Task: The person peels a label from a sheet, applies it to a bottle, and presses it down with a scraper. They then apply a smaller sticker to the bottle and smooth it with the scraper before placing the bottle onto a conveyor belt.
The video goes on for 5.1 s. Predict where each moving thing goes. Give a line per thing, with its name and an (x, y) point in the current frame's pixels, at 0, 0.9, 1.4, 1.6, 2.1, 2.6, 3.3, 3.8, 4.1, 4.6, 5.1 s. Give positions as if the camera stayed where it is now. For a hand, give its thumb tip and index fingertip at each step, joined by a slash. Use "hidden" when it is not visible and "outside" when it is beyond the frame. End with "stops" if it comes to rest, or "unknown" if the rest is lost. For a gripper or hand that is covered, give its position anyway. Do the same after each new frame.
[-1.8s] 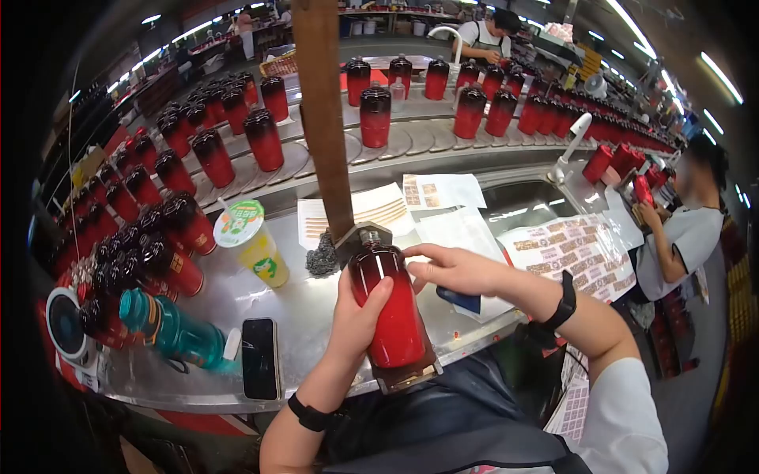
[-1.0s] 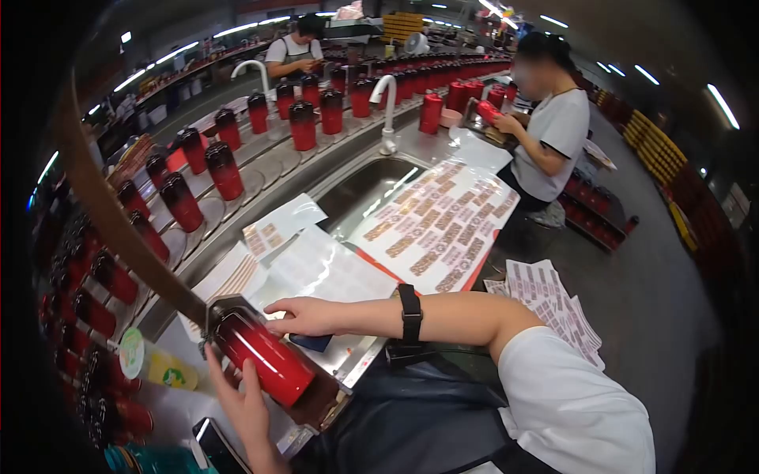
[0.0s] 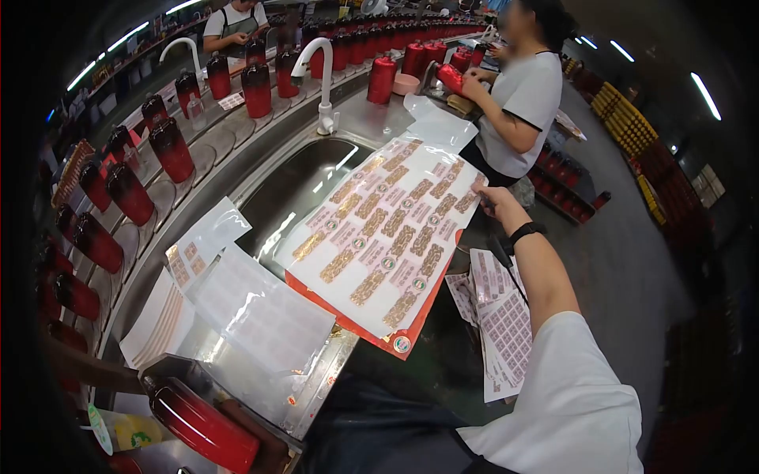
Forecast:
dark blue scraper: (461, 231) (431, 337) (365, 355) (337, 361) (271, 370) (309, 204) (226, 428) (205, 453) (224, 422) (254, 428) (249, 426)
gold label with round green emblem: (467, 199) (333, 328) (260, 447) outside (231, 374) (274, 198) (229, 307) (205, 465) (216, 457) (216, 442) (214, 441)
left hand: outside/(224, 463) outside outside/(255, 471) outside/(193, 454) (260, 463)/(199, 444) (266, 460)/(207, 445) (213, 425)/(161, 383) outside/(198, 469) outside/(210, 472) (217, 465)/(207, 465) (206, 462)/(200, 462)
right hand: (472, 185)/(478, 193) (374, 338)/(334, 325) outside (267, 471)/(258, 463) (232, 366)/(235, 363) (289, 203)/(282, 198) (208, 419)/(183, 432) (214, 470)/(189, 459) (226, 451)/(224, 437) (224, 433)/(227, 422) (214, 433)/(228, 420)

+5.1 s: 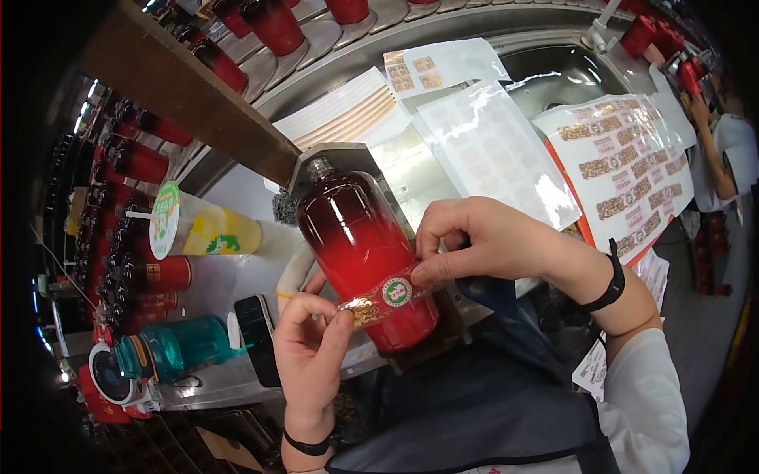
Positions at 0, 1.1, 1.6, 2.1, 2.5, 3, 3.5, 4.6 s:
gold label with round green emblem: (395, 293) (393, 292) (395, 292) (379, 300) (376, 302) (387, 300) (379, 300) (388, 296)
left hand: (348, 317)/(338, 314) (346, 316)/(333, 314) (347, 303)/(294, 247) (384, 303)/(324, 236) (376, 299)/(324, 237) (378, 286)/(322, 233) (385, 291)/(311, 227) (393, 302)/(331, 234)

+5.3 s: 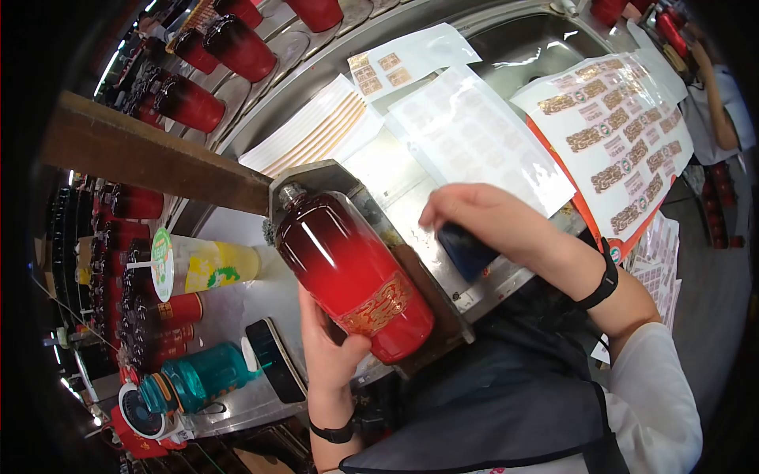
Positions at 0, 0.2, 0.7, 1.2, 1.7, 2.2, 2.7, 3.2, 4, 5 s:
red and black glass bottle: (352, 274) (353, 273) (352, 272) (347, 272) (349, 273) (348, 275) (350, 272) (337, 282) (337, 279) (346, 275)
dark blue scraper: (465, 250) (426, 229) (420, 265) (398, 334) (379, 296) (416, 375) (459, 284) (456, 274) (457, 273) (444, 319)
left hand: (369, 338)/(315, 261) (422, 357)/(295, 279) (411, 332)/(291, 280) (413, 333)/(296, 287) (408, 336)/(295, 287) (402, 340)/(304, 273) (408, 349)/(307, 273) (362, 328)/(311, 260) (357, 327)/(311, 263) (346, 319)/(313, 263)
right hand: (424, 219)/(422, 223) (427, 244)/(407, 196) (418, 267)/(407, 241) (402, 338)/(374, 328) (389, 307)/(368, 294) (437, 394)/(407, 382) (457, 303)/(447, 276) (459, 287)/(447, 263) (455, 282)/(446, 260) (380, 293)/(372, 241)

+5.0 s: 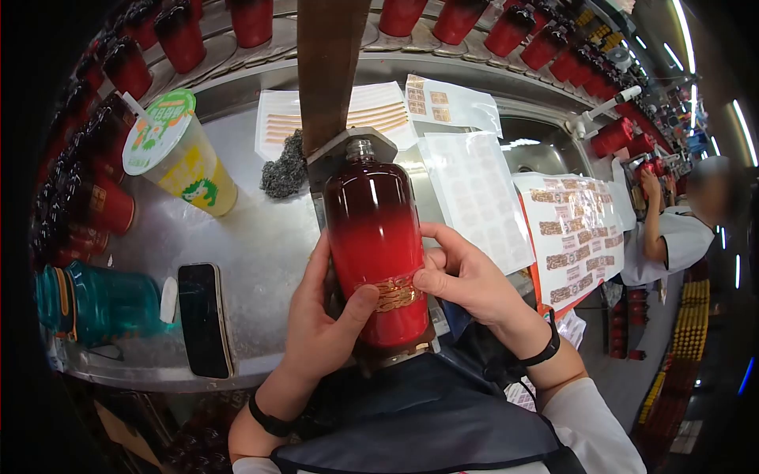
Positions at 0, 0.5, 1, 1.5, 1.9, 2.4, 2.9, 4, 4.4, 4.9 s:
dark blue scraper: (455, 315) (453, 315) (454, 312) (454, 312) (465, 244) (454, 207) (447, 230) (464, 297) (431, 331) (411, 300)
left hand: (375, 289)/(338, 225) (370, 298)/(331, 229) (369, 296)/(328, 228) (368, 296)/(329, 228) (374, 302)/(328, 228) (379, 304)/(327, 229) (422, 357)/(324, 231) (418, 350)/(322, 230) (414, 342)/(331, 232) (410, 340)/(328, 230)
right hand: (411, 276)/(401, 231) (410, 277)/(401, 230) (420, 277)/(401, 232) (414, 280)/(399, 229) (481, 200)/(454, 183) (446, 230)/(432, 202) (438, 243)/(416, 210) (460, 310)/(456, 282) (456, 353)/(430, 340) (441, 329)/(413, 314)

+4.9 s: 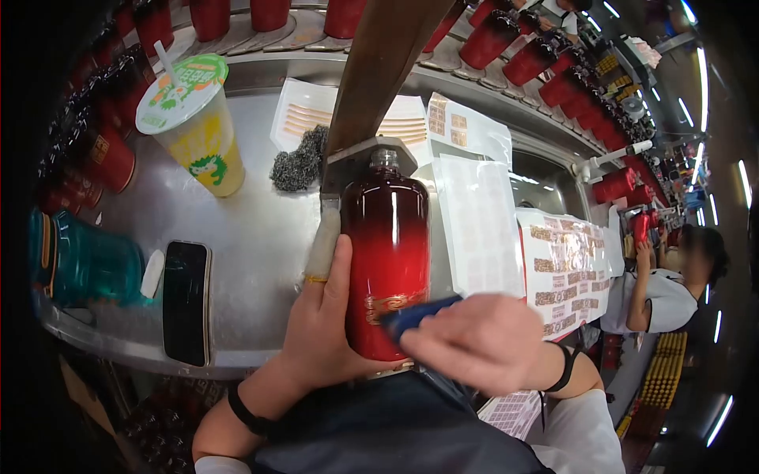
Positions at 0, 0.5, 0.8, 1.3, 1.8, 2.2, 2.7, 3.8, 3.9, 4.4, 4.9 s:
dark blue scraper: (417, 320) (421, 314) (439, 309) (427, 313) (424, 331) (425, 327) (430, 320) (428, 318) (434, 308) (425, 317) (430, 307)
right hand: (441, 351)/(420, 334) (449, 341)/(433, 320) (458, 347)/(442, 324) (452, 351)/(431, 325) (443, 363)/(424, 344) (443, 363)/(423, 342) (443, 364)/(421, 343) (449, 358)/(421, 331) (455, 337)/(436, 315) (453, 352)/(430, 326) (454, 345)/(431, 321)

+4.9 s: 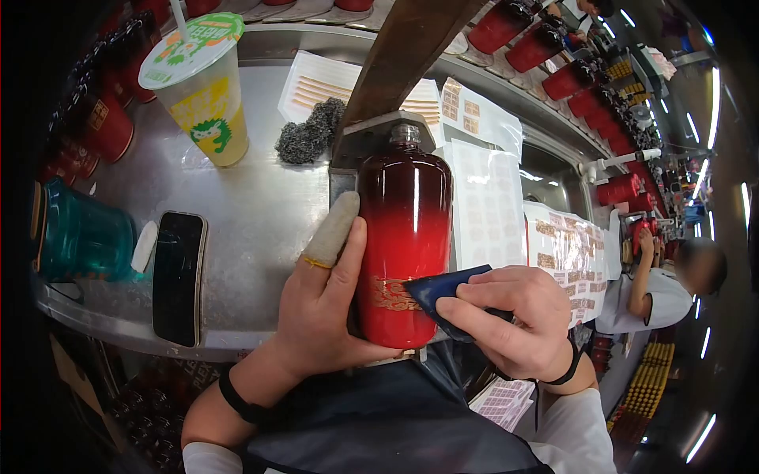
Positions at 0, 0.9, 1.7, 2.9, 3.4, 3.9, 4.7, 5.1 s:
dark blue scraper: (445, 294) (441, 302) (412, 356) (427, 298) (452, 300) (516, 225) (484, 301) (451, 300)
gold label with round green emblem: (397, 294) (396, 292) (408, 293) (405, 285) (406, 294) (413, 293) (410, 292) (403, 291)
left hand: (405, 339)/(366, 218) (404, 345)/(361, 220) (404, 332)/(367, 222) (408, 341)/(385, 248) (408, 336)/(386, 249) (398, 342)/(377, 230) (398, 345)/(352, 214) (397, 346)/(349, 218)
right hand: (466, 335)/(447, 308) (465, 339)/(446, 306) (445, 382)/(417, 366) (452, 349)/(420, 327) (444, 314)/(443, 284) (506, 236)/(518, 212) (482, 306)/(485, 278) (471, 331)/(455, 302)

